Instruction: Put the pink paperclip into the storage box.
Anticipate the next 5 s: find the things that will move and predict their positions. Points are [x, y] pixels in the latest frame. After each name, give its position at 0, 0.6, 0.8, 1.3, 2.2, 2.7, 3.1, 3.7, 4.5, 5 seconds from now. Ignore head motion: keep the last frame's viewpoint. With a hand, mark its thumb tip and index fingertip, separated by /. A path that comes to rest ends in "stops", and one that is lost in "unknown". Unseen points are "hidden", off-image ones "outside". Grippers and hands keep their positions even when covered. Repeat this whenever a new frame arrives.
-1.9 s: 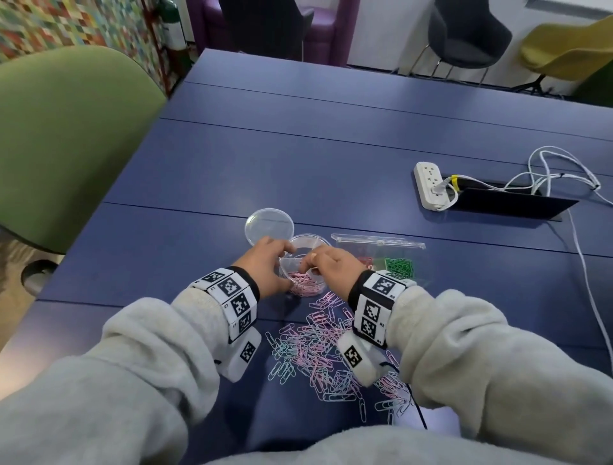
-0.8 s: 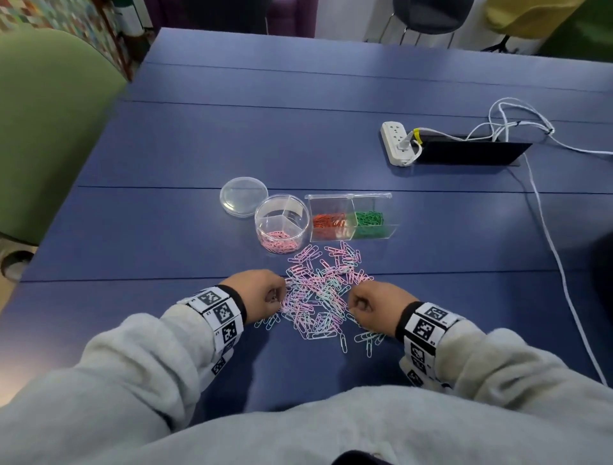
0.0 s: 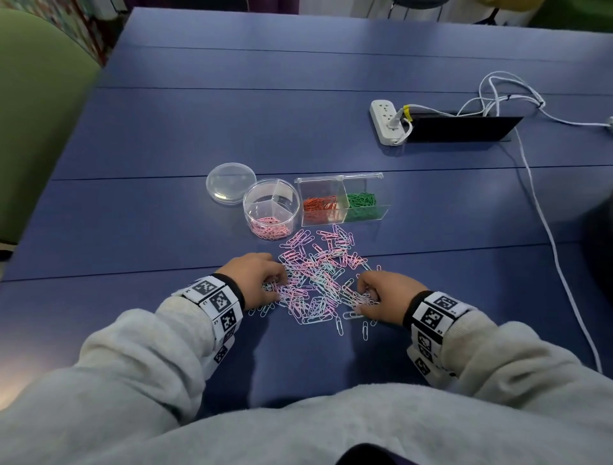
left hand: [285, 293]/[287, 281] [262, 284]/[276, 273] [263, 282]/[275, 273] [273, 280]/[273, 276] [293, 308]/[299, 293] [267, 289]/[279, 295] [301, 308]/[296, 297] [297, 306]/[295, 302] [293, 273]/[287, 280] [300, 313]/[308, 308]
right hand: [355, 306]/[360, 293] [371, 278]/[372, 279] [378, 284]/[377, 281] [372, 300]/[375, 295] [406, 288]/[400, 297] [373, 304]/[372, 303] [369, 306]/[369, 303] [391, 273]/[399, 278] [366, 269]/[392, 278] [367, 286]/[371, 282]

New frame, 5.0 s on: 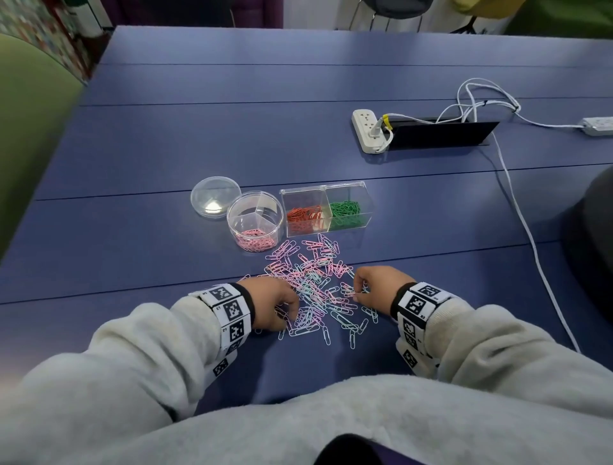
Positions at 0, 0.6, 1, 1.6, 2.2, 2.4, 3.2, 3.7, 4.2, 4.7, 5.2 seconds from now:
small bunch of pink paperclips: hidden hidden hidden hidden hidden hidden hidden hidden hidden [392, 254] [376, 254]
left hand: [287, 324]/[295, 318] [280, 324]/[291, 312] [290, 318]/[287, 315] [260, 267]/[275, 257] [309, 297]/[315, 294] [314, 297]/[321, 292] [286, 278]/[287, 283] [256, 288]/[276, 284] [292, 271]/[276, 282] [334, 265]/[331, 262] [335, 269]/[334, 267]
right hand: [352, 294]/[356, 289] [380, 275]/[382, 278] [368, 269]/[382, 275] [376, 276]/[369, 270] [372, 286]/[374, 285] [372, 270]/[380, 271] [347, 264]/[344, 261] [340, 269]/[339, 265] [357, 249]/[364, 253] [392, 254]/[384, 248] [355, 266]/[366, 263]

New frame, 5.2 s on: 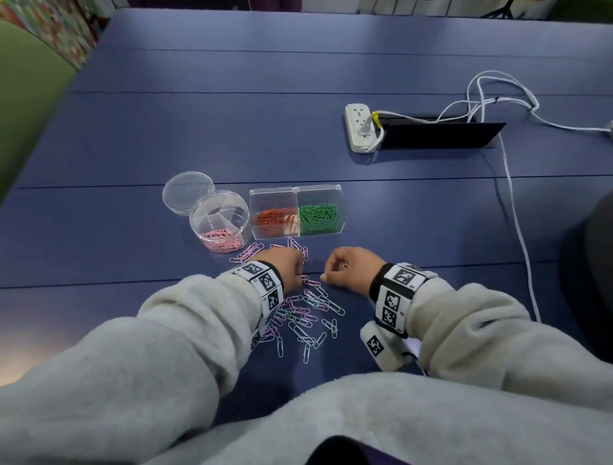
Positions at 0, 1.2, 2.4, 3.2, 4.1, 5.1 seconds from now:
small bunch of pink paperclips: [342, 266] [325, 259] hidden [320, 263] [294, 275] hidden
small bunch of pink paperclips: hidden hidden hidden [247, 255] [234, 277] hidden
left hand: [300, 278]/[299, 275] [275, 271]/[272, 266] [277, 279]/[280, 278] [237, 258]/[257, 254] [248, 284]/[247, 280] [235, 265]/[225, 268]
right hand: [319, 276]/[330, 274] [312, 263]/[319, 267] [305, 275]/[302, 275] [326, 257]/[312, 254] [269, 291]/[291, 286] [291, 270]/[293, 280]

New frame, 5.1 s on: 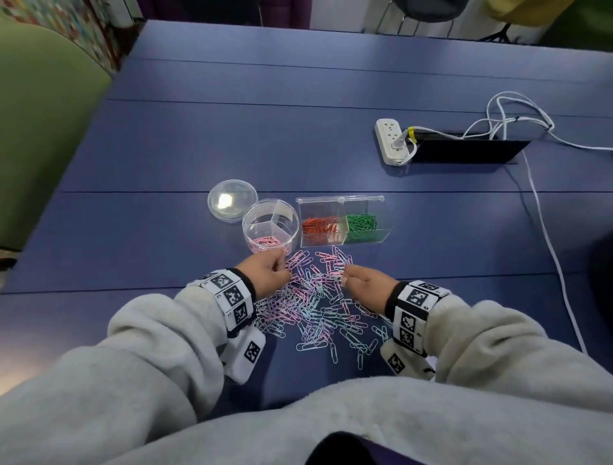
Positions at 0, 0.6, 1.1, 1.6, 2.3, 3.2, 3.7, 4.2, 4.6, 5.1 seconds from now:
left hand: [288, 271]/[281, 274] [271, 274]/[282, 267] [310, 300]/[292, 294] [292, 292]/[281, 291] [299, 289]/[300, 285] [293, 288]/[296, 283] [298, 293]/[296, 290] [297, 279]/[294, 281] [280, 269]/[285, 269] [269, 270]/[269, 279]
right hand: [341, 277]/[346, 287] [365, 284]/[363, 278] [333, 284]/[359, 289] [309, 298]/[298, 296] [340, 267]/[345, 276] [368, 282]/[379, 283] [362, 304]/[366, 303] [358, 297]/[365, 293] [360, 298]/[363, 302] [366, 277]/[374, 285]

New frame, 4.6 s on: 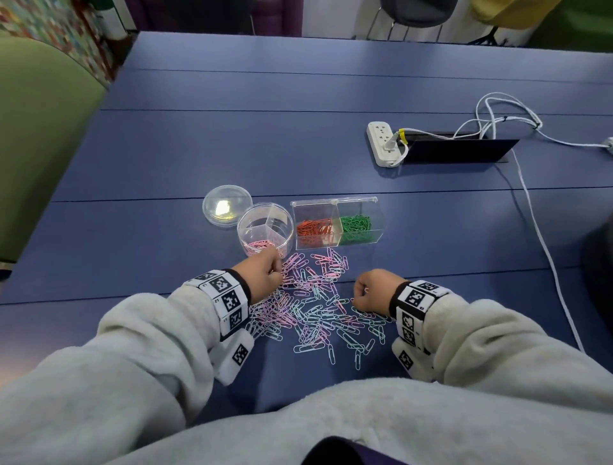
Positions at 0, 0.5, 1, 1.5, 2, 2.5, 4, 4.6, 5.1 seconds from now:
small bunch of pink paperclips: [364, 290] hidden hidden hidden [363, 296] [354, 306] [379, 298] [372, 303] [367, 307]
small bunch of pink paperclips: hidden hidden [265, 279] [272, 282] [280, 284] hidden hidden hidden hidden
left hand: [276, 272]/[280, 272] [265, 273]/[265, 282] [266, 275]/[263, 284] [247, 289]/[252, 281] [297, 289]/[299, 293] [329, 296]/[319, 310] [291, 298]/[275, 318] [321, 338]/[319, 337] [309, 343]/[315, 328]
right hand: [356, 299]/[359, 302] [362, 277]/[369, 284] [338, 303]/[354, 302] [353, 291]/[359, 299] [337, 300]/[349, 305] [324, 321]/[332, 319] [358, 262]/[372, 301] [356, 296]/[373, 310] [362, 301]/[360, 304]

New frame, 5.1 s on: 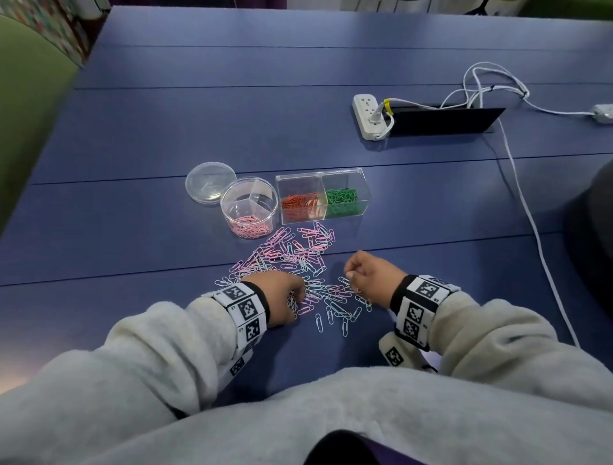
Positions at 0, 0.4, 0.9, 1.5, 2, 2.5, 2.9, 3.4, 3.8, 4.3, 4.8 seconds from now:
small bunch of pink paperclips: [353, 276] [352, 280] [347, 281] [348, 266] [322, 275] [296, 285] [322, 279] [334, 262] [339, 262] [344, 268] [325, 239]
small bunch of pink paperclips: hidden hidden hidden hidden hidden [252, 282] [244, 287] [270, 283] [266, 286] [260, 270] [255, 251]
left hand: [297, 313]/[302, 299] [310, 310]/[303, 302] [306, 304]/[303, 306] [231, 268]/[232, 261] [224, 277]/[238, 275] [263, 294]/[261, 291] [246, 298]/[253, 293] [276, 292]/[282, 281] [271, 293]/[271, 286] [269, 288]/[268, 287] [273, 259]/[265, 261]
right hand: [348, 271]/[346, 274] [338, 287]/[345, 283] [339, 290]/[341, 288] [350, 259]/[346, 258] [312, 255]/[329, 273] [287, 287]/[278, 293] [309, 284]/[309, 290] [316, 265]/[315, 270] [321, 262]/[320, 267] [326, 268]/[325, 273] [305, 241]/[307, 248]

